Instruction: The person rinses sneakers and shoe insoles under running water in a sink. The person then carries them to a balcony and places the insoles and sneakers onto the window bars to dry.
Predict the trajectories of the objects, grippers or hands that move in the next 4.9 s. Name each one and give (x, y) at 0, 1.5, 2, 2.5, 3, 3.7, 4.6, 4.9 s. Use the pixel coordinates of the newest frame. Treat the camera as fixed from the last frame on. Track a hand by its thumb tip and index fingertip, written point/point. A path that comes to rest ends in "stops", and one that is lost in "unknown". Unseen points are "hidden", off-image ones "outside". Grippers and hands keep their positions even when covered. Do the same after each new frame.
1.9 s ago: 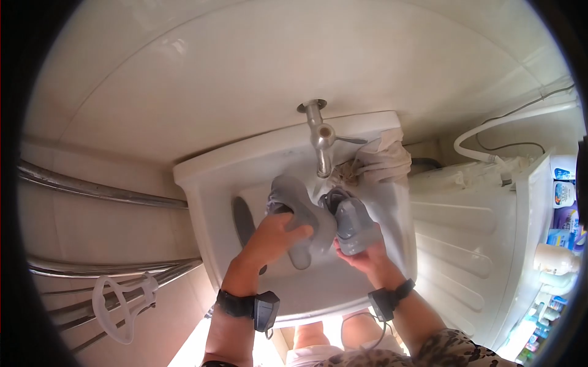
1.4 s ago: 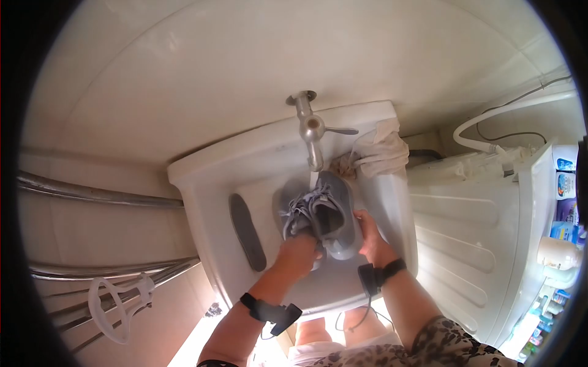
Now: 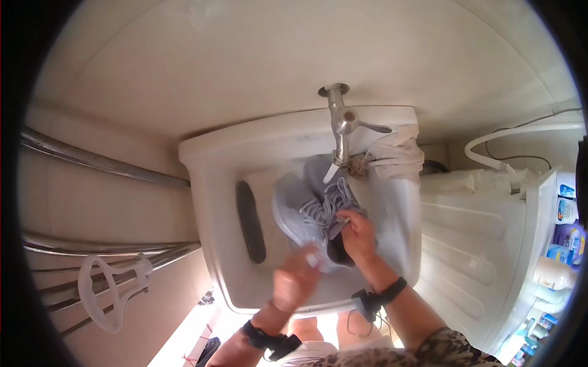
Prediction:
gray lace-up sneaker: (298, 213) (371, 160) (370, 178) (372, 186) (404, 216) (449, 181) (556, 174) (533, 154)
gray lace-up sneaker: (336, 204) (341, 200) (332, 199) (327, 221) (386, 292) (418, 305) (549, 252) (535, 221)
metal faucet lever: (371, 126) (371, 126) (371, 126) (351, 151) (349, 133) stops
left hand: (321, 263)/(315, 247) (318, 172)/(319, 163) (317, 163)/(308, 133) (365, 153)/(385, 123) (288, 275)/(283, 255) outside/(222, 343) outside/(272, 354) (262, 366)/(270, 342)
right hand: (346, 225)/(338, 215) (352, 197)/(337, 185) (339, 211)/(330, 197) (350, 224)/(337, 211) (428, 325)/(410, 305) (505, 350)/(468, 357) unknown

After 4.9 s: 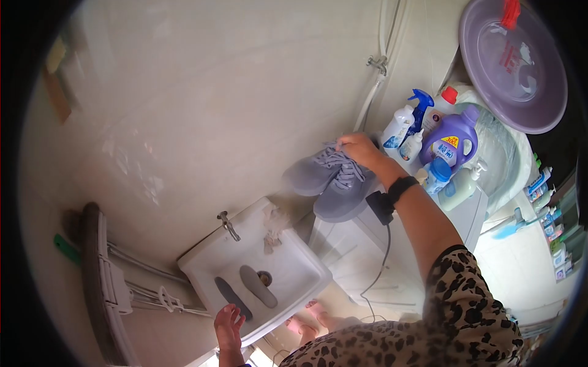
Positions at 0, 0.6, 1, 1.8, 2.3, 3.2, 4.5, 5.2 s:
gray lace-up sneaker: (314, 171) (326, 170) (325, 171) (338, 169) stops
gray lace-up sneaker: (347, 193) (353, 199) (352, 199) (366, 194) stops
gray insole: (232, 297) (232, 297) (232, 297) (232, 297) (232, 297) (227, 280) (237, 250) (237, 250)
gray insole: (258, 286) (258, 286) (258, 286) (258, 286) (258, 286) (237, 273) (248, 249) (239, 246)
metal faucet lever: (230, 228) (230, 228) (230, 228) (230, 228) (230, 228) (232, 229) (244, 225) (244, 225)
left hand: (226, 309)/(231, 306) (280, 214)/(267, 206) (304, 181)/(310, 172) (258, 224)/(260, 223) (249, 303)/(235, 302) (254, 291)/(243, 288) (237, 251)/(238, 250) (242, 253)/(246, 256)
right hand: (345, 147)/(338, 149) (362, 163)/(354, 162) (380, 163)/(373, 152) (309, 248)/(302, 243) (272, 276)/(271, 275) (227, 230)/(221, 219) (251, 245)/(251, 246) (244, 258)/(249, 257)

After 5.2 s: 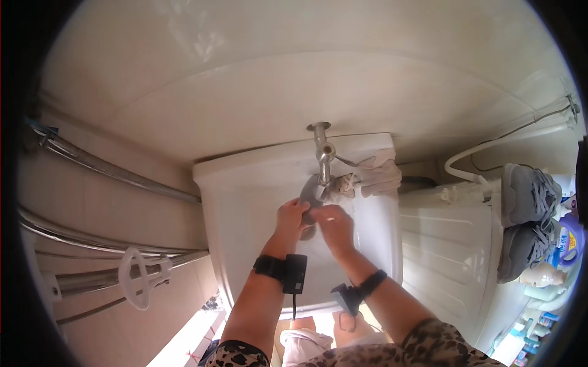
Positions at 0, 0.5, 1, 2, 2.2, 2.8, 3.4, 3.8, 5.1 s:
gray insole: (310, 195) (307, 212) (316, 188) (312, 198) (321, 193) (325, 193) (282, 284) (317, 315) (273, 347)
gray insole: (319, 193) (320, 211) (335, 197) (326, 203) (330, 198) (331, 196) (288, 263) (293, 263) (267, 282)
metal faucet lever: (344, 160) (344, 160) (344, 160) (344, 160) (344, 160) (344, 160) (326, 168) (322, 157) (322, 157)
left hand: (308, 197)/(310, 202) (299, 205)/(305, 205) (307, 183)/(314, 186) (313, 207)/(306, 198) (321, 187)/(316, 182) (321, 191)/(319, 185) (271, 275)/(267, 260) (274, 287)/(276, 270) (243, 299)/(251, 291)
right hand: (313, 213)/(318, 211) (326, 204)/(321, 205) (342, 201)/(338, 200) (330, 201)/(332, 198) (337, 190)/(332, 191) (345, 193)/(343, 189) (330, 214)/(333, 178) (359, 235)/(377, 183) (558, 205)/(554, 199)

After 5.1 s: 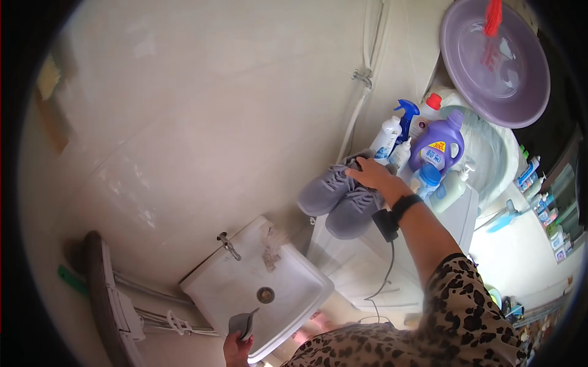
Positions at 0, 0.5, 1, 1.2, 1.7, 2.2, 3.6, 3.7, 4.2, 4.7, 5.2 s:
gray lace-up sneaker: (329, 187) (328, 186) (316, 146) (307, 124) (259, 170) (265, 180) hidden hidden hidden hidden hidden
gray lace-up sneaker: (356, 211) (354, 210) (331, 194) (310, 192) (289, 242) (298, 255) hidden hidden hidden hidden hidden
gray insole: (239, 325) (241, 330) (239, 332) (241, 335) (241, 345) (244, 343) (268, 314) (276, 317) (355, 331) (444, 340) (471, 317)
gray insole: (248, 324) (251, 328) (250, 329) (250, 331) (250, 340) (253, 338) (274, 318) (285, 320) (360, 337) (444, 347) (470, 324)
left hand: (236, 333)/(239, 328) (240, 339)/(242, 334) (240, 341)/(241, 334) (241, 344)/(240, 338) (243, 351)/(239, 344) (247, 351)/(242, 343) (256, 322)/(261, 319) (265, 322)/(270, 320) (348, 346)/(346, 334) (442, 344)/(439, 337) (471, 318)/(467, 314)
right hand: (347, 171)/(358, 163) (347, 177)/(355, 176) (346, 142)/(337, 148) (315, 160)/(301, 161) (280, 232)/(270, 233) (278, 239)/(268, 240) unknown

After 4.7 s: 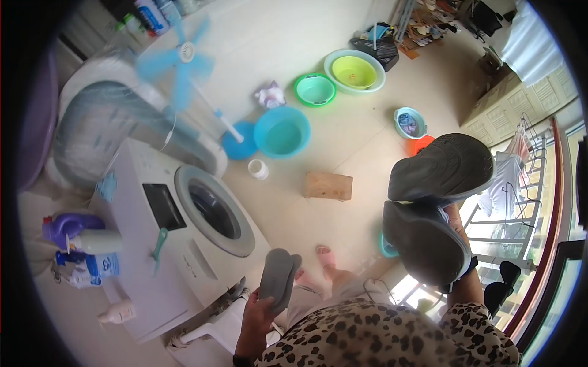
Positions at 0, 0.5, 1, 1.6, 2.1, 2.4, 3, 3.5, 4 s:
gray lace-up sneaker: hidden hidden hidden hidden (470, 68) (466, 53) (476, 33) (487, 31) (494, 42)
gray lace-up sneaker: hidden hidden hidden hidden (462, 85) (455, 64) (462, 35) (475, 32) (489, 42)
gray insole: (276, 280) (275, 202) (285, 159) (345, 92) (376, 37) (389, 16) (416, 9) (430, 8) (454, 14)
gray insole: (289, 279) (288, 206) (296, 167) (353, 97) (383, 43) (395, 21) (420, 14) (433, 12) (457, 16)
left hand: (271, 299)/(267, 286) (267, 215)/(266, 208) (276, 169)/(280, 162) (342, 91)/(342, 92) (374, 35)/(372, 36) (388, 14)/(386, 16) (415, 7)/(412, 9) (428, 5)/(426, 7) (453, 12)/(452, 14)

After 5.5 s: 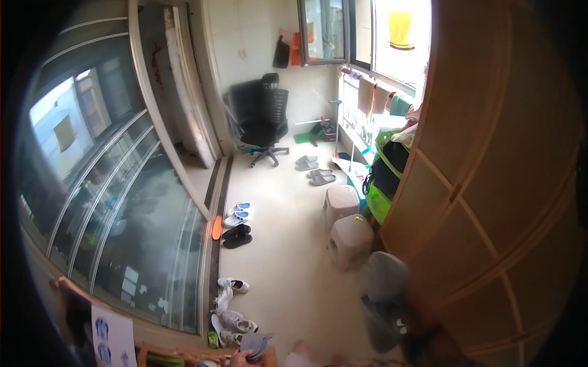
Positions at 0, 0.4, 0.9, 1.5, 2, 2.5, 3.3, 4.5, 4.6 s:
gray lace-up sneaker: (384, 275) (343, 212) (314, 158) (300, 134) (318, 145) (326, 126) (322, 139) hidden hidden
gray lace-up sneaker: (384, 323) (335, 251) (310, 179) (289, 148) (304, 155) (311, 133) (307, 139) hidden hidden
gray insole: (253, 346) (238, 285) (234, 207) (238, 163) (254, 136) (264, 122) (299, 99) (345, 108) (347, 112)
gray insole: (263, 346) (247, 286) (240, 210) (242, 166) (257, 138) (267, 124) (301, 101) (345, 110) (347, 114)
left hand: (255, 360)/(256, 357) (235, 291)/(236, 287) (229, 213)/(229, 213) (232, 163)/(234, 167) (250, 134)/(251, 137) (261, 120)/(262, 123) (295, 98)/(298, 100) (342, 108)/(344, 108) (342, 112)/(345, 112)
right hand: (381, 280)/(374, 279) (348, 216)/(345, 218) (319, 160)/(315, 163) (304, 136)/(301, 138) (319, 145)/(318, 148) (323, 126)/(323, 129) (322, 137)/(320, 140) unknown

